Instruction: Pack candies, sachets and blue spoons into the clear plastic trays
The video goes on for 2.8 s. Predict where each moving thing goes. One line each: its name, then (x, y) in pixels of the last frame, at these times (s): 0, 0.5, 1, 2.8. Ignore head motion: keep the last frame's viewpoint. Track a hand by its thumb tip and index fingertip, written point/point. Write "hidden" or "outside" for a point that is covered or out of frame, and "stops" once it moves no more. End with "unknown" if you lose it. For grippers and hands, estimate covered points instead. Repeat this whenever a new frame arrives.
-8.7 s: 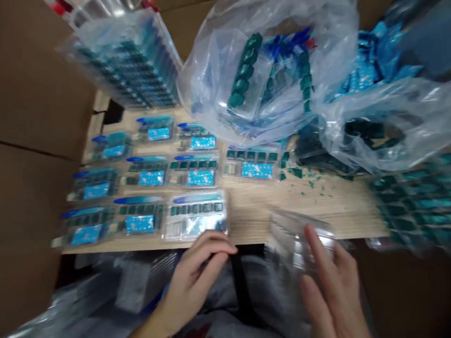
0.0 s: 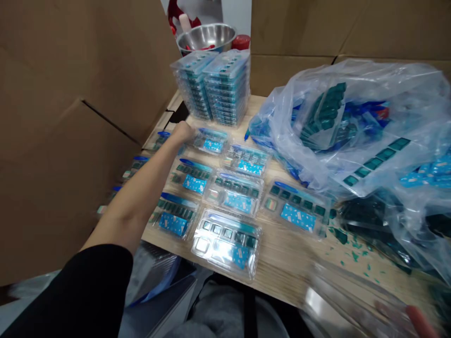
stack of clear plastic lids: hidden hidden (328, 331) (312, 332)
left hand: (196, 128)/(197, 135) (251, 184)/(255, 189) (315, 327)/outside (283, 312)/(285, 318)

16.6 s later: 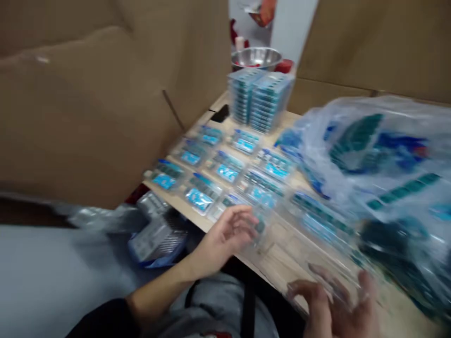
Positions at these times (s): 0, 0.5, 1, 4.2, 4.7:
clear plastic lid: (310, 263) (167, 172) (167, 173) hidden hidden
left hand: (253, 236)/(254, 216) (150, 161)/(150, 162) (159, 171)/(155, 168) (447, 182)/(439, 178) (433, 174)/(429, 171)

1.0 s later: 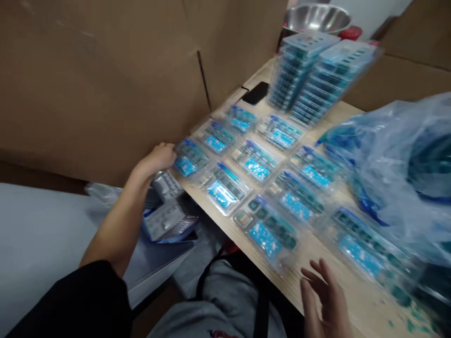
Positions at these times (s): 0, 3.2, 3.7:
left hand: (181, 155)/(177, 151) outside outside

